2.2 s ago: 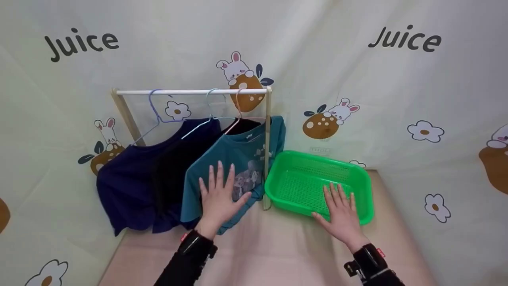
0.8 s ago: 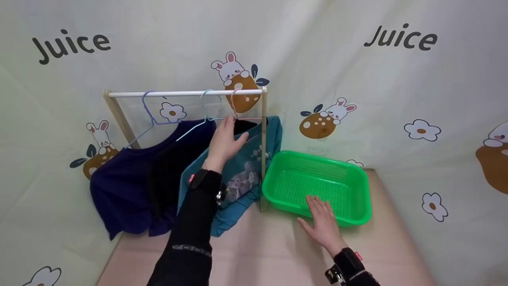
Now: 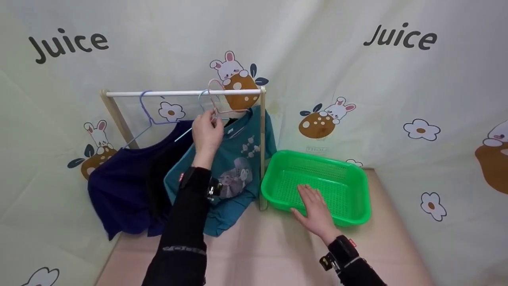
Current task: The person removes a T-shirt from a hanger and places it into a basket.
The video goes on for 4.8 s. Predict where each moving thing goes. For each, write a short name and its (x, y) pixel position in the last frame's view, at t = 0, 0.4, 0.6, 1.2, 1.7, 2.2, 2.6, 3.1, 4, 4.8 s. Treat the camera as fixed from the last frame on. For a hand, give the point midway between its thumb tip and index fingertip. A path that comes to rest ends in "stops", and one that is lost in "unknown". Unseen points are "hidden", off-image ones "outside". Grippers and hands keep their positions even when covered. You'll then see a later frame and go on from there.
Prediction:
teal T-shirt: (226, 165) (220, 170) (216, 174) (214, 186) (214, 189) (229, 193) (242, 203) (250, 207) (273, 205) (270, 222)
pink hanger: (219, 113) (210, 122) (201, 133) (194, 163) (198, 164) (220, 165) (239, 173) (242, 175) (244, 165) (253, 171)
left hand: (215, 116) (206, 125) (198, 135) (190, 165) (195, 167) (216, 167) (234, 175) (238, 174) (222, 166) (230, 168)
right hand: (291, 200) (294, 195) (297, 194) (297, 195) (296, 182) (299, 173) (300, 178) (306, 186) (334, 177) (305, 198)

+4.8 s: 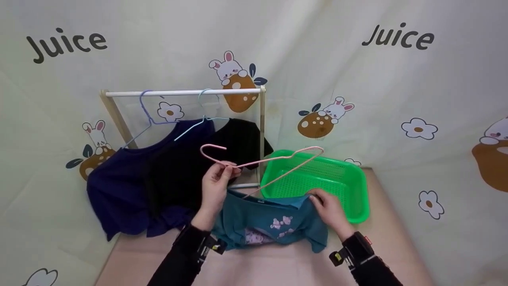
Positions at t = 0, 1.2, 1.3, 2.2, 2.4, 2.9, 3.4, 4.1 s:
teal T-shirt: (270, 221) (271, 225) (273, 225) (278, 228) (278, 229) (278, 232) (274, 231) (270, 231)
pink hanger: (252, 171) (218, 158) (214, 158) (215, 148) (223, 137) (229, 127) (233, 131) (232, 130)
left hand: (230, 168) (196, 160) (191, 160) (206, 140) (215, 131) (221, 115) (227, 120) (230, 128)
right hand: (305, 197) (323, 204) (329, 204) (343, 207) (339, 209) (332, 214) (314, 216) (283, 238)

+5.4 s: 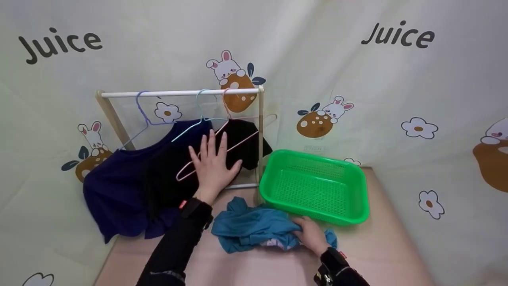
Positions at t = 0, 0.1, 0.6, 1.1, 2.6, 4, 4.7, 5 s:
teal T-shirt: (262, 228) (264, 226) (286, 217) (314, 181) (311, 191) (321, 193) stops
black T-shirt: (187, 167) (187, 167) (187, 167) (187, 167) (187, 167) (200, 160) (202, 178) (202, 184)
light blue hanger: (202, 121) (202, 121) (202, 121) (202, 121) (202, 121) (178, 124) (181, 148) (182, 158)
left hand: (229, 149) (227, 149) (213, 149) (193, 149) (183, 135) (170, 133) (173, 154) (173, 164)
right hand: (288, 228) (289, 224) (302, 200) (339, 165) (329, 185) (312, 191) (296, 200) (294, 202)

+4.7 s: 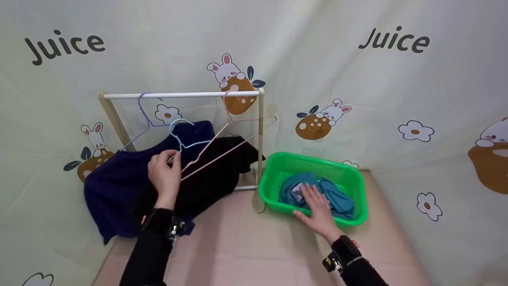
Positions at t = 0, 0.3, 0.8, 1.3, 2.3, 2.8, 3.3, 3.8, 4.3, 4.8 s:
black T-shirt: (202, 179) (202, 185) (204, 195) (205, 205) (218, 209) (231, 213) (242, 214) (247, 213) (259, 212) (258, 219)
light blue hanger: (183, 149) (183, 159) (189, 174) (192, 190) (220, 196) (230, 195) (239, 195) (240, 193) (240, 188) (248, 189)
left hand: (173, 155) (173, 165) (178, 181) (182, 196) (210, 200) (220, 198) (233, 197) (232, 192) (220, 188) (227, 190)
right hand: (295, 201) (293, 204) (292, 205) (291, 208) (280, 201) (276, 200) (286, 202) (299, 199) (318, 198) (307, 202)

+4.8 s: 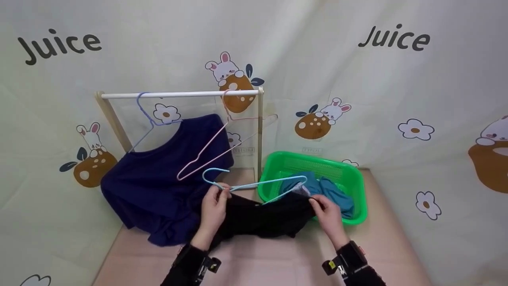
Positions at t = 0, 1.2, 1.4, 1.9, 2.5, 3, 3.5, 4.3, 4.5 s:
black T-shirt: (258, 218) (252, 224) (251, 224) (252, 223) (251, 222) (251, 224) (252, 224) (250, 224) (245, 224)
light blue hanger: (248, 189) (231, 163) (219, 158) (212, 156) (223, 139) (230, 125) (236, 128) stops
left hand: (226, 190) (207, 169) (195, 169) (194, 159) (209, 132) (221, 117) (228, 121) (230, 131) (232, 134)
right hand: (307, 202) (298, 213) (308, 211) (315, 211) (314, 213) (313, 215) (314, 217) (275, 224) (266, 231)

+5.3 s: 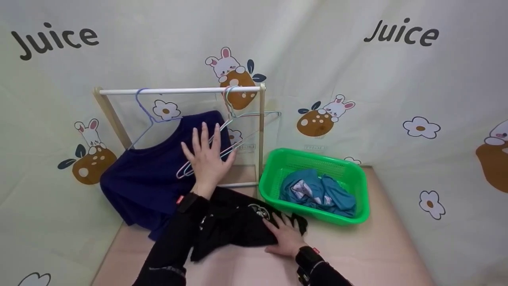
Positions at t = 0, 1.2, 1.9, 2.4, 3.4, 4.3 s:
black T-shirt: (245, 222) (255, 208) (299, 165) (318, 164) (312, 181) (312, 182)
left hand: (223, 140) (192, 147) (182, 153) (176, 155) (172, 152) (157, 133)
right hand: (262, 236) (283, 199) (332, 150) (340, 150) (319, 193) (319, 199)

